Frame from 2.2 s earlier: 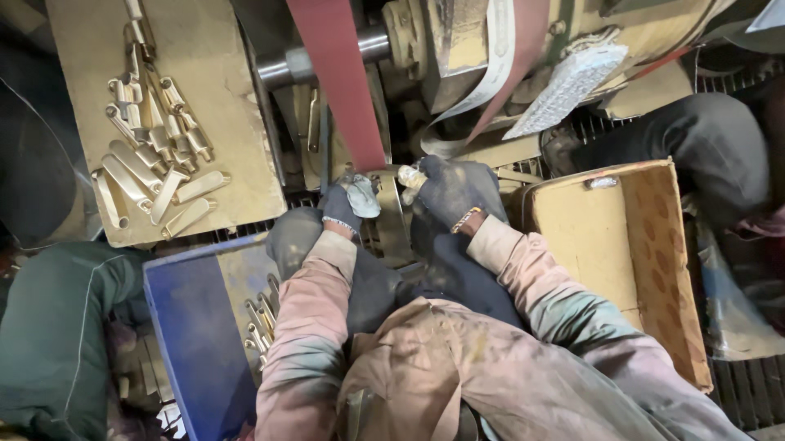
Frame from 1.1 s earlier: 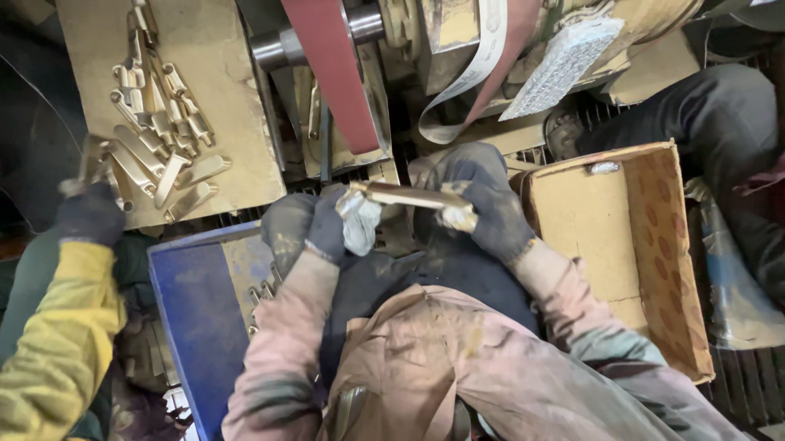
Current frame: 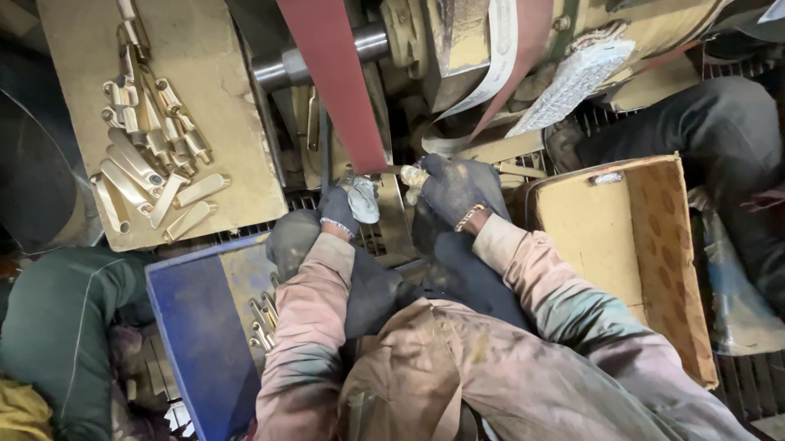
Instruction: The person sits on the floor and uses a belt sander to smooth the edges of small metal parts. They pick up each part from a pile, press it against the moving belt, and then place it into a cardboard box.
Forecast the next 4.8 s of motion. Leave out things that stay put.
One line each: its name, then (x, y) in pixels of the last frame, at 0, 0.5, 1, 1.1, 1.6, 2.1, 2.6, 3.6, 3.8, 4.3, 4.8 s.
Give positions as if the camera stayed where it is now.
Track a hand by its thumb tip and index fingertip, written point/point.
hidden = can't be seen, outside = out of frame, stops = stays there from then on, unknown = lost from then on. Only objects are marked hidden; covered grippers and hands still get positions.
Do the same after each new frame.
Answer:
brass lever handle: (383, 170) (393, 193) (404, 201) (403, 201) (406, 204) (407, 202) (407, 198) (391, 175) (391, 178) (407, 235) (355, 267)
crumpled grey-blue rag: (362, 200) (355, 223) (356, 230) (356, 231) (358, 235) (358, 233) (360, 227) (367, 201) (363, 206) (362, 278) (326, 319)
left hand: (360, 198)/(354, 195) (344, 196)/(354, 189) (347, 194)/(365, 186) (351, 190)/(367, 184) (349, 208)/(360, 185) (351, 210)/(362, 190) (355, 202)/(367, 187) (353, 183)/(364, 180) (352, 185)/(362, 181) (353, 255)/(359, 235) (295, 305)/(310, 281)
right hand: (406, 171)/(417, 179) (430, 212)/(432, 193) (449, 221)/(447, 194) (448, 223)/(446, 200) (450, 223)/(448, 191) (451, 221)/(448, 189) (445, 222)/(445, 191) (422, 176)/(420, 184) (427, 180)/(423, 188) (442, 241)/(436, 207) (438, 229)/(435, 203)

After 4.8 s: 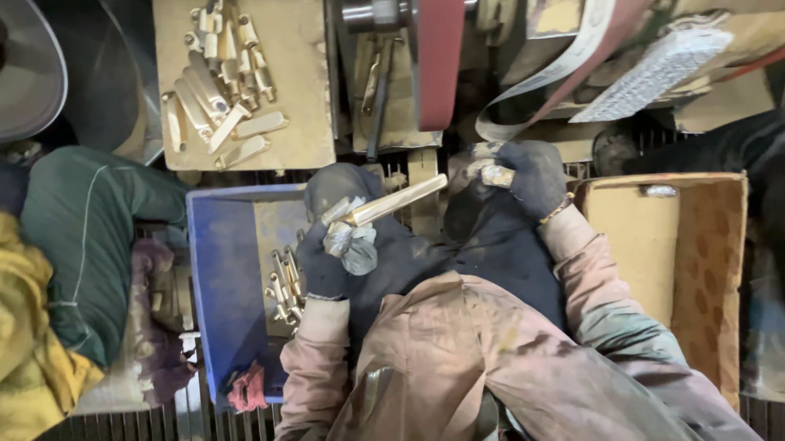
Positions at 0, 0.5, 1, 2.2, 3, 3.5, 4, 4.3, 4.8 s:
brass lever handle: (390, 202) (257, 240) (306, 313) hidden hidden hidden hidden hidden hidden
brass lever handle: (256, 58) (256, 58) (256, 58) (256, 58) (256, 58) (256, 58) (252, 50) (255, 53) (292, 70)
crumpled grey-blue rag: (353, 244) (265, 293) (324, 330) hidden hidden (289, 109) (291, 72) hidden hidden
left hand: (328, 223)/(346, 205) (236, 280)/(242, 267) (314, 300)/(320, 298) (277, 99)/(266, 100) (281, 92)/(272, 92) (278, 82)/(270, 76) (288, 73)/(280, 66) (296, 77)/(293, 71) (325, 103)/(322, 102)
right hand: (481, 174)/(482, 151) (479, 167)/(476, 147) (476, 162)/(474, 143) (467, 162)/(475, 154) (461, 155)/(474, 150) (460, 152)/(467, 145) (460, 154)/(471, 148) (460, 151)/(467, 148) (463, 151)/(465, 144)

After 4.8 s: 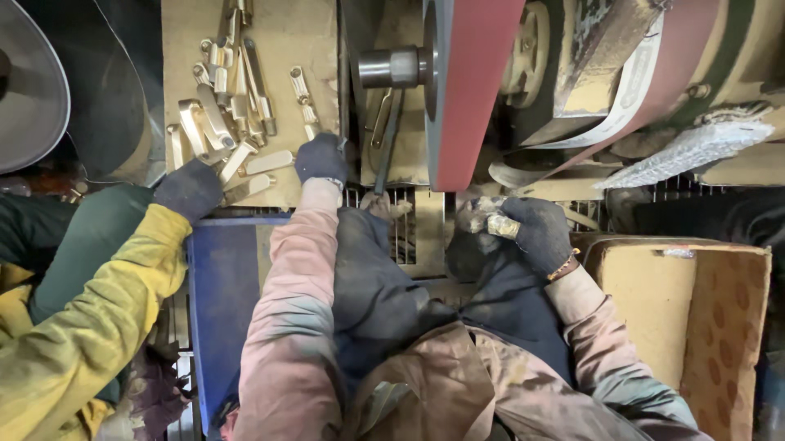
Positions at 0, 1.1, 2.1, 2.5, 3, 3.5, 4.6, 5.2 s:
brass lever handle: (305, 103) (302, 132) (505, 299) (496, 302) (463, 290) (458, 297) (453, 217) (441, 205)
crumpled grey-blue rag: hidden (313, 194) (379, 319) (369, 308) (435, 308) (424, 296) (426, 219) (417, 208)
left hand: (341, 146)/(337, 143) (288, 164)/(300, 157) (395, 320)/(375, 281) (361, 298)/(383, 277) (440, 290)/(445, 265) (424, 273)/(432, 259) (429, 197)/(440, 191) (411, 185)/(424, 187)
right hand: (490, 224)/(491, 213) (495, 228)/(495, 215) (501, 348)/(482, 301) (494, 343)/(492, 308) (475, 347)/(494, 326) (483, 362)/(473, 329) (476, 266)/(461, 252) (461, 221)/(449, 219)

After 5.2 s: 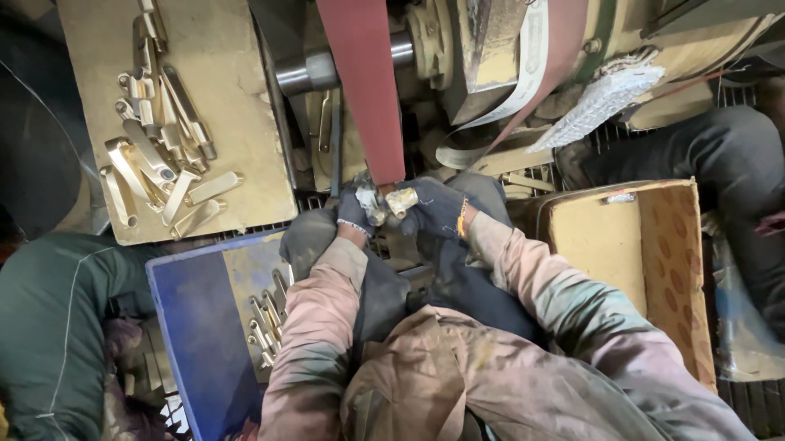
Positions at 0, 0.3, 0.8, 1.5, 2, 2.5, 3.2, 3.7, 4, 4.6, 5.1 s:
brass lever handle: (388, 192) (389, 193) (388, 191) (393, 191) (396, 192) (434, 279) (485, 283) (455, 300) (419, 278) (409, 228) (394, 195)
crumpled grey-blue rag: (368, 200) (370, 203) (369, 200) (375, 202) (376, 202) (382, 297) (417, 334) (403, 295) (387, 292) (378, 240) (373, 207)
left hand: (358, 179)/(370, 178) (363, 182)/(373, 178) (365, 174)/(377, 171) (365, 179)/(374, 178) (369, 176)/(383, 172) (378, 274)/(390, 265) (426, 323)/(433, 308) (400, 276)/(406, 263) (381, 262)/(388, 254) (373, 210)/(384, 208) (357, 186)/(360, 186)
right hand: (398, 203)/(387, 203) (405, 230)/(390, 210) (402, 194)/(388, 198) (405, 206)/(388, 202) (409, 209)/(392, 206) (486, 295)/(453, 287) (497, 303)/(473, 268) (446, 308)/(436, 299) (464, 306)/(445, 301) (437, 277)/(421, 271) (406, 216)/(398, 221)

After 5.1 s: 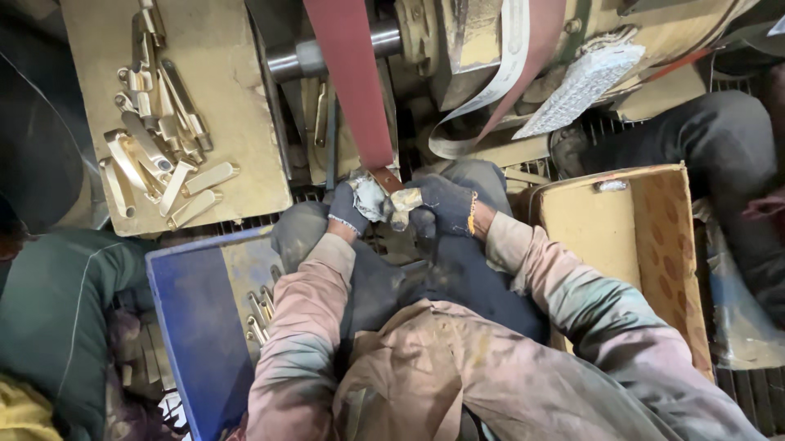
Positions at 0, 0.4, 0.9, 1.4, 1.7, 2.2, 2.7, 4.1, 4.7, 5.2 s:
brass lever handle: (388, 184) (387, 186) (384, 181) (383, 180) (388, 180) (386, 179) (393, 185) (398, 267) (398, 277) (387, 276)
crumpled grey-blue rag: (368, 198) (367, 198) (366, 194) (362, 189) (370, 193) (369, 188) (374, 195) (357, 288) (353, 311) (342, 314)
left hand: (352, 178)/(355, 178) (349, 182)/(341, 176) (374, 191)/(382, 188) (372, 184)/(382, 178) (376, 188)/(385, 180) (380, 184)/(386, 179) (378, 183)/(380, 176) (321, 250)/(320, 240) (326, 276)/(339, 257) (305, 283)/(335, 277)
right hand: (398, 202)/(391, 207) (388, 192)/(382, 201) (391, 200)/(383, 206) (389, 199)/(382, 202) (402, 198)/(392, 203) (400, 206)/(388, 193) (407, 200)/(394, 193) (454, 294)/(436, 283) (451, 285)/(432, 274) (443, 280)/(424, 266)

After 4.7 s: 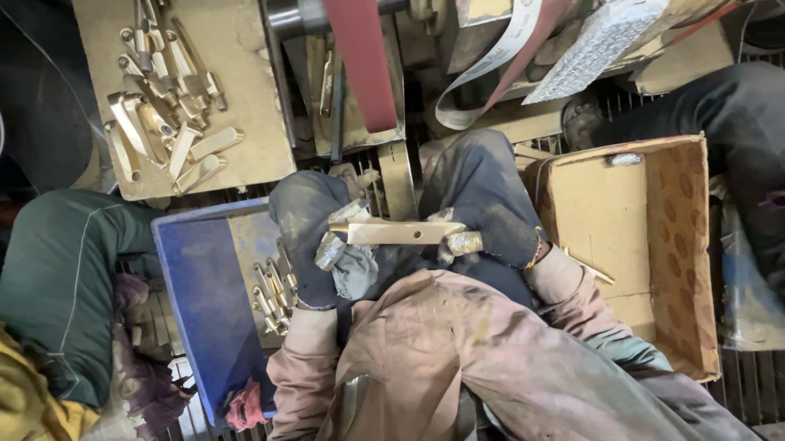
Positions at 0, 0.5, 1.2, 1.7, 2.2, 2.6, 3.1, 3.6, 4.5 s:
brass lever handle: (399, 233) (388, 233) (252, 267) (281, 323) (299, 331) hidden hidden hidden hidden
crumpled grey-blue rag: (353, 266) (343, 273) (253, 327) (299, 347) (318, 362) (261, 230) hidden hidden hidden
left hand: (327, 230)/(340, 213) (306, 241)/(337, 236) (206, 315)/(223, 295) (288, 323)/(296, 330) (300, 319)/(303, 323) (250, 216)/(238, 220) (200, 109)/(188, 101) (200, 114)/(189, 108) (226, 112)/(220, 103)
right hand: (451, 241)/(433, 230) (444, 233)/(424, 220) (449, 219)/(432, 203) (442, 205)/(424, 200) (447, 201)/(428, 197) (444, 203)/(421, 201) (448, 199)/(425, 203) (442, 205)/(422, 198) (439, 199)/(419, 195)

